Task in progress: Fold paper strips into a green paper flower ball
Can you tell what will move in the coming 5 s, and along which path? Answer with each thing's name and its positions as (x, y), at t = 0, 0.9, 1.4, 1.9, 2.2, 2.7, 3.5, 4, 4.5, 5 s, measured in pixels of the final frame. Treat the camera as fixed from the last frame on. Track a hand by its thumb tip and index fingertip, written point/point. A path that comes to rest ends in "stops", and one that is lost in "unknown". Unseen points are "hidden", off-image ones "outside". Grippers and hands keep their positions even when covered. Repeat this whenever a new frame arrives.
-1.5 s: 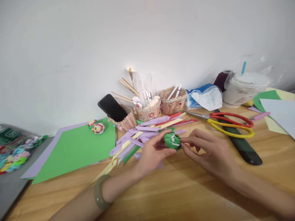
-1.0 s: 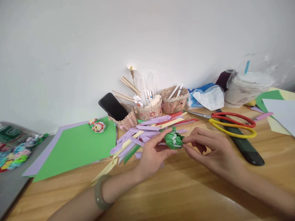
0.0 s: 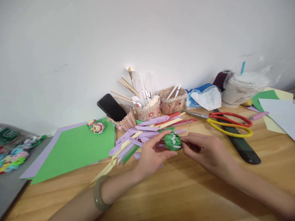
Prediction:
left hand: (178, 154)/(172, 131) (182, 159)/(177, 134) (181, 158)/(176, 133) (182, 158)/(176, 133) (181, 158)/(176, 134) (182, 159)/(177, 135) (181, 157)/(174, 133) (181, 160)/(177, 137) (181, 159)/(175, 135) (180, 156)/(174, 134)
right hand: (184, 143)/(179, 147) (179, 147)/(182, 152) (180, 146)/(179, 151) (178, 145)/(182, 150) (182, 145)/(180, 154) (180, 148)/(180, 154) (181, 145)/(180, 151) (180, 149)/(183, 154) (178, 145)/(181, 151) (179, 144)/(178, 151)

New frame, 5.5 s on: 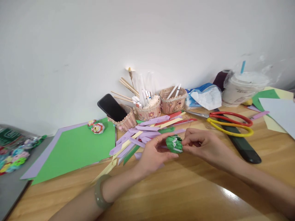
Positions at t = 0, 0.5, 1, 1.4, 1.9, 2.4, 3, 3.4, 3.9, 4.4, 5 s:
green paper flower ball: (174, 144) (170, 139) (171, 138) (173, 140) (173, 140) (174, 142) (175, 143) (174, 142) (174, 142) (174, 141) (172, 139)
left hand: (181, 158)/(176, 135) (177, 152)/(167, 132) (175, 148)/(167, 130) (171, 143)/(171, 129) (177, 153)/(172, 129) (172, 145)/(171, 128) (176, 146)/(174, 132) (176, 148)/(171, 132) (179, 151)/(171, 133) (176, 149)/(169, 132) (176, 148)/(167, 130)
right hand: (179, 146)/(181, 152) (185, 143)/(177, 139) (189, 140)/(179, 136) (185, 139)/(182, 139) (185, 143)/(182, 144) (181, 144)/(184, 152) (184, 142)/(185, 151) (183, 141)/(179, 143) (181, 142)/(184, 151) (185, 139)/(180, 144) (182, 142)/(179, 146)

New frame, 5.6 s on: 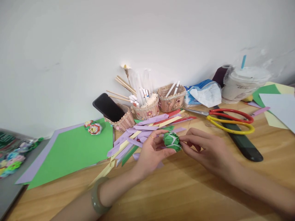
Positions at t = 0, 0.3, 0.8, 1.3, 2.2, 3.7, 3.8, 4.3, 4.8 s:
right hand: (182, 141)/(176, 144) (180, 142)/(175, 148) (184, 142)/(184, 149) (185, 143)/(180, 145) (183, 142)/(178, 146) (182, 143)/(176, 145) (181, 142)/(176, 146) (180, 144)/(178, 148) (184, 142)/(180, 145)

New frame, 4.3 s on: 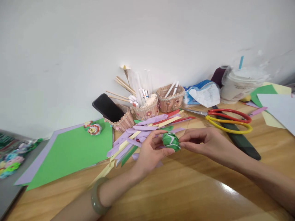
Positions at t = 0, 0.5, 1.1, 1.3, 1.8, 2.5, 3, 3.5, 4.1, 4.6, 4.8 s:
right hand: (179, 143)/(177, 148) (183, 142)/(179, 145) (183, 142)/(179, 144) (179, 141)/(175, 146) (176, 142)/(173, 144) (180, 143)/(181, 151) (178, 144)/(181, 149) (178, 147)/(181, 151) (179, 142)/(188, 153) (178, 145)/(180, 153) (176, 147)/(181, 154)

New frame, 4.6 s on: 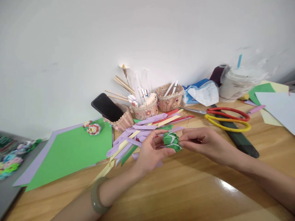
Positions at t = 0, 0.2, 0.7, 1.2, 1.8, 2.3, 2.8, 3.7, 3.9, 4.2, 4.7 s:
green paper flower ball: (172, 142) (172, 143) (169, 139) (170, 140) (169, 136) (171, 138) (172, 141) (172, 143) (173, 144) (174, 147) (176, 149)
left hand: (177, 151)/(167, 133) (178, 153)/(168, 134) (174, 147)/(164, 130) (175, 148)/(164, 132) (168, 139)/(163, 129) (166, 138)/(169, 129) (163, 136)/(172, 138) (168, 144)/(170, 129) (169, 146)/(172, 131) (170, 147)/(174, 134) (170, 146)/(175, 137)
right hand: (177, 144)/(180, 152) (176, 145)/(181, 153) (183, 139)/(179, 139) (182, 143)/(182, 146) (188, 138)/(182, 138) (188, 142)/(182, 140) (189, 140)/(180, 138) (183, 149)/(182, 149) (184, 150)/(182, 152) (185, 151)/(185, 156) (186, 148)/(181, 150)

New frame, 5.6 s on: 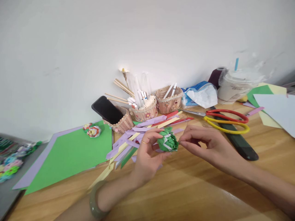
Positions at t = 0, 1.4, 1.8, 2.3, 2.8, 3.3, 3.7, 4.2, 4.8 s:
left hand: (172, 154)/(161, 139) (170, 150)/(164, 131) (175, 159)/(170, 139) (173, 156)/(168, 140) (170, 151)/(169, 140) (170, 152)/(169, 142) (168, 150)/(165, 138) (172, 154)/(171, 143) (172, 155)/(169, 143)
right hand: (180, 142)/(181, 148) (179, 141)/(180, 150) (176, 144)/(179, 152) (179, 142)/(175, 149) (177, 139)/(175, 148) (177, 141)/(175, 148) (178, 135)/(189, 151) (178, 144)/(175, 149) (176, 146)/(179, 150)

